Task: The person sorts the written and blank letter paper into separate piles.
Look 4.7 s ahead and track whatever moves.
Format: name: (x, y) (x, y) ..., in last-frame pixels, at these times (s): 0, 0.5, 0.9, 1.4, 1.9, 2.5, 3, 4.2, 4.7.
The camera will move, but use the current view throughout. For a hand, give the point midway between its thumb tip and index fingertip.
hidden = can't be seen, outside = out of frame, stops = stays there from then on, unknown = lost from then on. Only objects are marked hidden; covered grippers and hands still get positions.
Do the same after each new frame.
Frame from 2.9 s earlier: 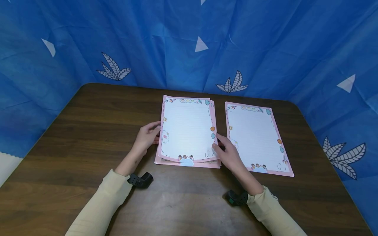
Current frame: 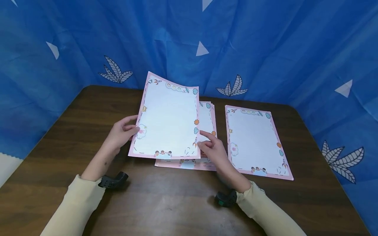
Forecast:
pink-bordered letter paper sheet: (168, 119) (142, 116) (124, 116) (114, 120) (113, 128) (115, 131) (117, 131) (118, 127) (118, 127)
left hand: (137, 122) (107, 120) (89, 122) (78, 125) (79, 127) unknown
right hand: (198, 138) (172, 136) (153, 135) (139, 138) (136, 143) (138, 148) (139, 146) (198, 144) (219, 145)

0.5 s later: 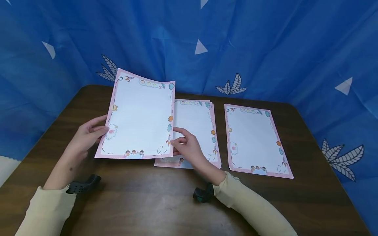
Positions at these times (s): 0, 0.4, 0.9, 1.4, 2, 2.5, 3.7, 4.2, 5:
pink-bordered letter paper sheet: (141, 116) (122, 116) (112, 120) (112, 128) (114, 131) (116, 131) (116, 127) stops
left hand: (106, 120) (87, 122) (76, 125) (77, 128) unknown
right hand: (171, 135) (152, 135) (138, 138) (135, 143) (137, 148) (138, 146) (198, 144) (219, 144) (220, 144)

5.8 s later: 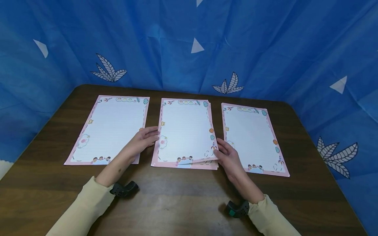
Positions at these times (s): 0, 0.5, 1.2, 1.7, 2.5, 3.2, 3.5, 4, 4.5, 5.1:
pink-bordered letter paper sheet: (185, 130) (185, 128) (186, 128) (185, 130) (182, 132) (179, 131) (175, 130) (155, 127) (130, 127) (114, 128)
left hand: (156, 133) (156, 133) (156, 137) (155, 142) (151, 142) (147, 140) (142, 140) (119, 141) (91, 141) (74, 143)
right hand: (216, 146) (216, 146) (216, 147) (214, 148) (210, 144) (208, 143) (204, 142) (183, 136) (157, 133) (140, 134)

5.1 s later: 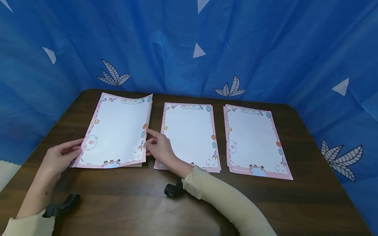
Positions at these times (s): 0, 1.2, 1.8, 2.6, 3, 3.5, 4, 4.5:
left hand: (78, 146) (70, 146) (69, 145) (95, 133) (136, 136) (155, 139) stops
right hand: (143, 137) (139, 141) (138, 142) (170, 139) (205, 140) (214, 141) (219, 138) (220, 138)

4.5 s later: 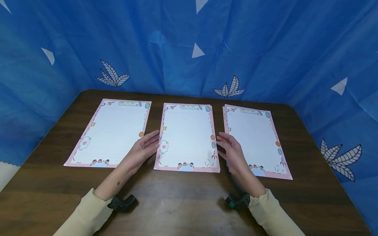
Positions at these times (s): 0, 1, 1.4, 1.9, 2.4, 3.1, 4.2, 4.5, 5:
pink-bordered letter paper sheet: (187, 136) (185, 135) (185, 136) (185, 136) (185, 134) (183, 134) (154, 129) (141, 126) (118, 127)
left hand: (157, 139) (154, 144) (155, 145) (155, 145) (154, 144) (152, 142) (116, 137) (101, 138) (78, 138)
right hand: (219, 138) (219, 140) (217, 142) (213, 145) (214, 144) (213, 143) (182, 140) (171, 140) (147, 139)

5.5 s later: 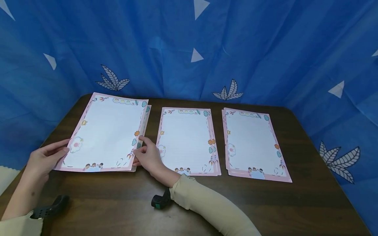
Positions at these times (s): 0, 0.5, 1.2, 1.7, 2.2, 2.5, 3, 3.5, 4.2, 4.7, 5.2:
pink-bordered letter paper sheet: (106, 133) (108, 135) (111, 137) (115, 135) stops
right hand: (133, 144) (132, 145) (135, 147) (171, 143) (213, 141) (218, 141) (218, 142) (218, 142) (213, 147) stops

